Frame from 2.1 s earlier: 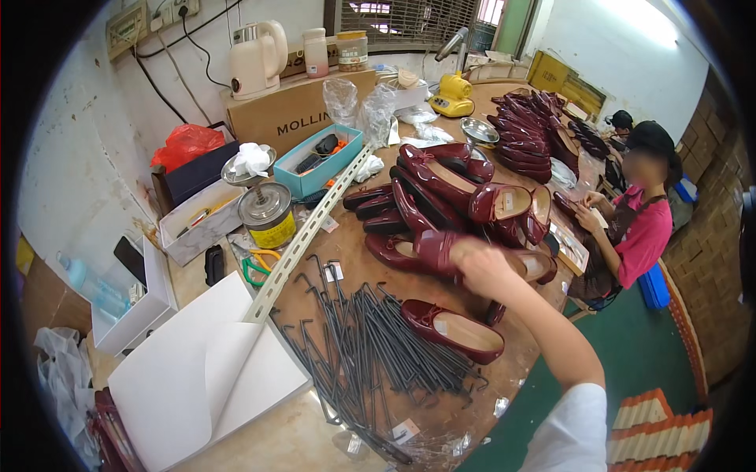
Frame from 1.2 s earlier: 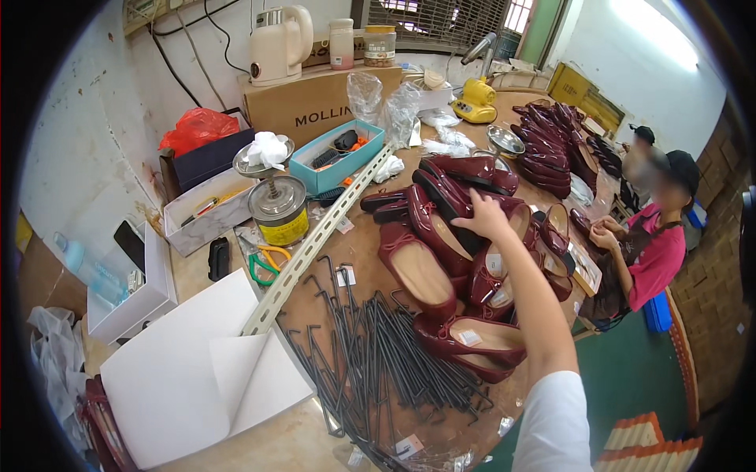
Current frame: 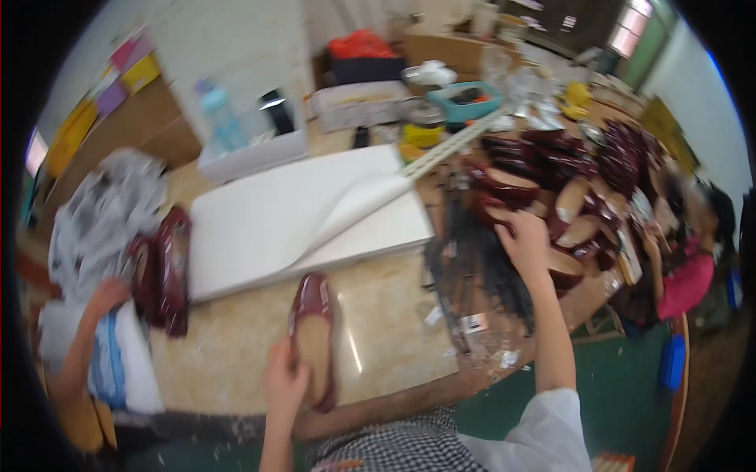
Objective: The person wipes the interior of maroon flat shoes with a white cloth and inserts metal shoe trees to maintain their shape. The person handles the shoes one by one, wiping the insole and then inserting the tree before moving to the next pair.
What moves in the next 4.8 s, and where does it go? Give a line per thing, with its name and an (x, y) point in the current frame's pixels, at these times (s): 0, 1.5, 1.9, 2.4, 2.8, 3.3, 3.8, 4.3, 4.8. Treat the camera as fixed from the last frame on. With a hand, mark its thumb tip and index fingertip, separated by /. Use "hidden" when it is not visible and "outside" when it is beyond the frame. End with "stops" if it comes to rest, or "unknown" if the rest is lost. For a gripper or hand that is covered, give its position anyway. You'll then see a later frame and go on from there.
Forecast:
maroon flat shoe: (313, 340) (290, 356) stops
maroon flat shoe: hidden (312, 347) (312, 347) (312, 347) (312, 347) (312, 347) (328, 334) (331, 340) (328, 346)
maroon flat shoe: hidden (354, 320) (374, 332) (373, 338) (362, 332) stops
white tissue paper sheet: (301, 212) (343, 365) (378, 361) (367, 326) (358, 323) stops
white tissue paper sheet: hidden hidden hidden (293, 206) (279, 223) (360, 377) (340, 357) (328, 327) (316, 328)
left hand: (304, 365)/(285, 334) (346, 368)/(338, 343) (408, 403)/(392, 402) (412, 403)/(392, 397) (293, 228)/(284, 210) (337, 368)/(320, 342) (382, 400)/(368, 400) (384, 405)/(369, 401) (296, 231)/(283, 214)
right hand: (500, 222)/(507, 220) (373, 382)/(367, 338) (396, 350)/(386, 337) (375, 314)/(376, 287) (406, 359)/(403, 334) (370, 373)/(363, 336) (351, 349)/(341, 340) (338, 320)/(329, 291) (379, 362)/(373, 338)

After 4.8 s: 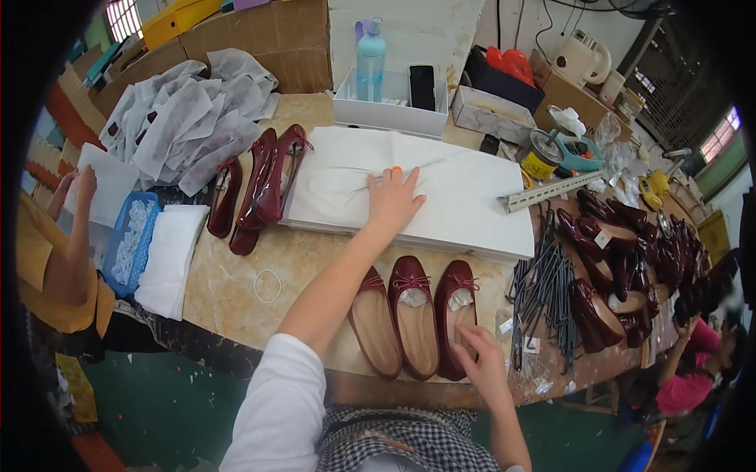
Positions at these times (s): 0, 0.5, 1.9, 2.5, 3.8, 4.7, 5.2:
maroon flat shoe: (373, 324) (373, 324) (373, 324) (373, 324) (373, 324) (373, 324) (353, 313)
white tissue paper sheet: (399, 183) (430, 352) (369, 300) (369, 300) (369, 300) (369, 300) (350, 294)
left hand: (421, 198)/(412, 177) (418, 344)/(417, 321) (230, 339)/(221, 345) (329, 390)/(331, 401) (345, 447)/(383, 407) (328, 364)/(364, 335) (336, 329)/(332, 307)
right hand: (455, 348)/(460, 323) (437, 337)/(439, 303) (459, 369)/(458, 348) (436, 410)/(444, 409) (446, 423)/(438, 394) (425, 399)/(411, 371) (551, 305)/(552, 307)

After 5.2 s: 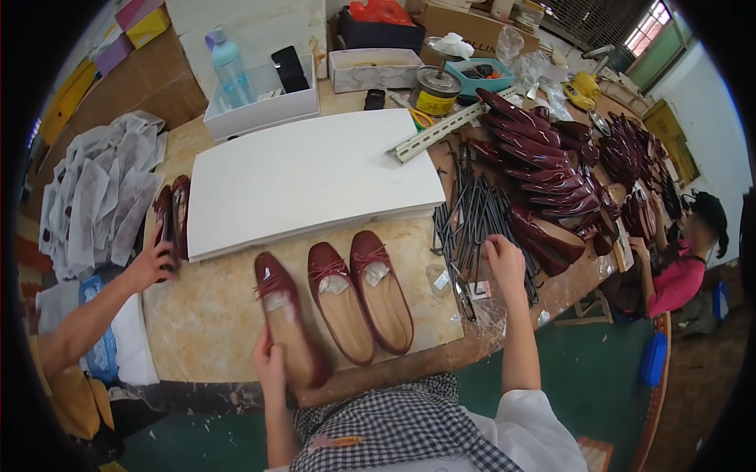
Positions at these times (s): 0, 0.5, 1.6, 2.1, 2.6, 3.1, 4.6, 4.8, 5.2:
maroon flat shoe: (287, 319) (281, 293) (274, 271) (261, 291) (168, 273) (153, 260) hidden hidden hidden
maroon flat shoe: (340, 302) (340, 302) (340, 302) (340, 302) (340, 302) (312, 305) (291, 282) (303, 281) (208, 236)
white tissue paper sheet: (334, 284) (334, 284) (334, 284) (334, 284) (334, 284) (304, 288) (277, 264) (282, 262) hidden
white tissue paper sheet: (278, 302) (273, 276) (283, 259) (275, 271) hidden hidden hidden hidden hidden
black shoe tree rod: hidden (499, 193) (295, 276) (284, 274) hidden hidden hidden hidden hidden
black shoe tree rod: hidden hidden hidden hidden hidden (472, 249) (292, 279) (297, 276) hidden
left hand: (277, 341)/(268, 320) (267, 320)/(300, 306) (269, 300)/(267, 275) (266, 329)/(265, 289) (152, 307)/(180, 280) (305, 317)/(318, 302) (262, 328)/(282, 304) (269, 325)/(280, 301) (186, 295)/(225, 267)
right hand: (488, 241)/(491, 242) (488, 202)/(493, 212) (332, 315)/(318, 291) (298, 301)/(289, 276) (424, 257)/(419, 238) (474, 235)/(469, 226) (304, 307)/(303, 280) (309, 313)/(308, 286) (443, 224)/(448, 233)

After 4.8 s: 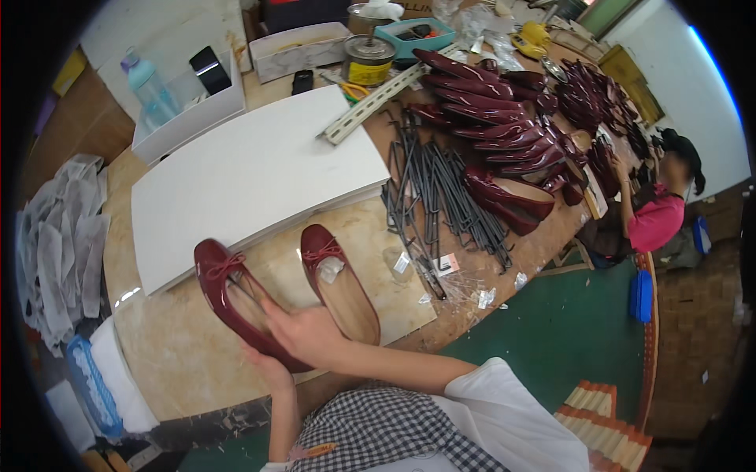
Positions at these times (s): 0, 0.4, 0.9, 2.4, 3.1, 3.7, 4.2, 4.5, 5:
maroon flat shoe: (246, 307) (126, 305) (126, 305) hidden hidden hidden hidden hidden hidden
maroon flat shoe: (339, 286) (339, 286) (319, 308) (135, 292) hidden hidden hidden hidden hidden
maroon flat shoe: hidden hidden hidden hidden hidden (278, 335) (258, 332) stops
maroon flat shoe: hidden hidden hidden hidden hidden (306, 324) (311, 309) stops
maroon flat shoe: hidden hidden hidden (465, 67) (468, 56) (317, 291) (347, 288) (347, 296) (347, 296)
white tissue paper sheet: (331, 269) (331, 269) (311, 287) hidden hidden hidden hidden hidden hidden
white tissue paper sheet: hidden hidden hidden hidden hidden (242, 176) (242, 176) (242, 176) (221, 193)
left hand: (238, 345)/(245, 316) (153, 337)/(181, 298) (298, 322)/(311, 307) (108, 308)/(92, 296) (362, 274)/(350, 236) (274, 346)/(260, 329) (248, 306)/(219, 281) (241, 188)/(219, 163) (241, 200)/(229, 188)
right hand: (269, 328)/(262, 301) (395, 202)/(403, 211) (427, 221)/(433, 213) (464, 93)/(464, 70) (488, 112)/(491, 102) (334, 337)/(349, 336) (384, 318)/(381, 307) (384, 304)/(379, 281) (357, 297)/(364, 242)

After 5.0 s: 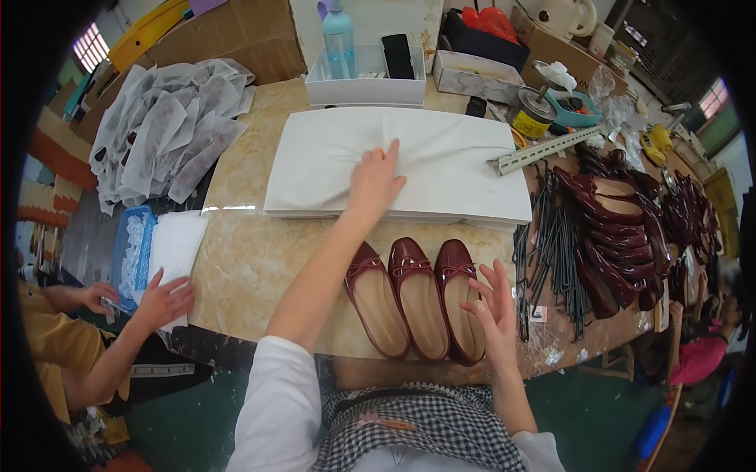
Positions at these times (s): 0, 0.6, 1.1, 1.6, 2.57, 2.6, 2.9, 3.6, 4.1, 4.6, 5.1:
maroon flat shoe: (377, 302) (377, 302) (377, 302) (377, 302) (377, 302) (377, 302) (377, 302) (377, 302) (377, 302) (361, 273) (365, 285)
maroon flat shoe: (418, 299) (418, 299) (418, 299) (418, 299) (406, 275) (404, 276) (403, 279) (418, 286) stops
maroon flat shoe: (459, 300) (459, 300) (451, 286) (459, 292) stops
white tissue paper sheet: (390, 163) (453, 314) (453, 283) (460, 277) stops
white tissue paper sheet: hidden hidden (425, 167) (425, 167) (448, 278) (433, 293) (404, 278) (412, 272) stops
white tissue paper sheet: hidden hidden hidden hidden hidden hidden (406, 168) (390, 161) (378, 293) (371, 293) (362, 282)
left hand: (409, 178)/(401, 162) (451, 288)/(450, 263) (463, 371)/(454, 363) (440, 217)/(435, 180) (438, 327)/(433, 319) (441, 338)/(433, 332) (443, 353)/(430, 353) (412, 177)/(408, 158) (377, 276)/(372, 263) (405, 345)/(398, 341) (413, 349)/(398, 348)
right hand: (480, 302)/(501, 261) (464, 327)/(479, 283) (456, 293)/(454, 277) (476, 293)/(485, 264) (434, 299)/(432, 269) (432, 303)/(426, 277) (410, 289)/(406, 260) (459, 308)/(471, 274) (414, 316)/(409, 267) (373, 282)/(362, 267) (365, 269)/(361, 237)

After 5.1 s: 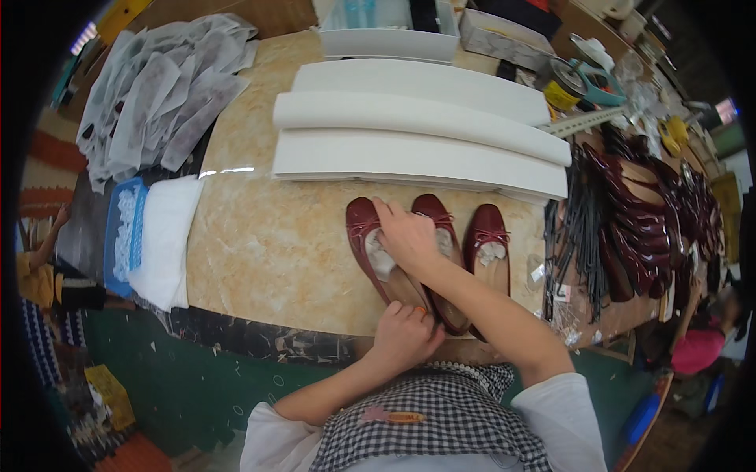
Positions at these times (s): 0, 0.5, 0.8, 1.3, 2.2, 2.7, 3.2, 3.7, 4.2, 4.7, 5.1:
maroon flat shoe: (384, 257) (407, 255) (417, 243) (417, 235) (417, 228) (315, 256) stops
maroon flat shoe: (439, 242) (439, 242) (439, 242) (439, 242) (439, 242) (439, 242) (413, 245) (415, 227) (412, 238) (376, 252) (376, 252)
maroon flat shoe: (488, 260) (488, 260) (488, 260) (488, 260) (488, 260) (488, 260) (488, 260) (488, 260) (488, 260) (490, 269) (467, 262)
white tissue paper sheet: (491, 251) (491, 251) (491, 251) (491, 251) (491, 251) (491, 251) (491, 251) (491, 251) (491, 251) (495, 253) (477, 241)
white tissue paper sheet: (443, 241) (443, 241) (443, 241) (443, 241) (443, 241) (443, 241) (415, 222) (413, 208) (413, 216) hidden hidden
white tissue paper sheet: (379, 253) (402, 242) (410, 226) (411, 214) (425, 221) (318, 239) stops
black shoe tree rod: hidden hidden (563, 251) (574, 246) (422, 228) (301, 263) stops
black shoe tree rod: hidden hidden hidden hidden hidden hidden (595, 252) (440, 235) (415, 251) (358, 255) (358, 255)
left hand: (438, 326)/(421, 326) (393, 272)/(401, 253) (384, 246)/(421, 247) (384, 238)/(423, 243) (391, 260)/(415, 236) (399, 268)/(387, 234) (382, 251)/(412, 247) (391, 245)/(402, 229) (386, 263)/(407, 251) (462, 278)/(453, 243) (433, 269)/(448, 269)
right hand: (383, 238)/(378, 203) (547, 235)/(548, 224) (556, 258)/(559, 265) (568, 266)/(574, 257) (443, 273)/(447, 243) (561, 248)/(566, 255) (583, 256)/(593, 244) (467, 285)/(462, 251) (430, 288)/(434, 254) (555, 257)/(555, 260) (553, 217)/(559, 224)

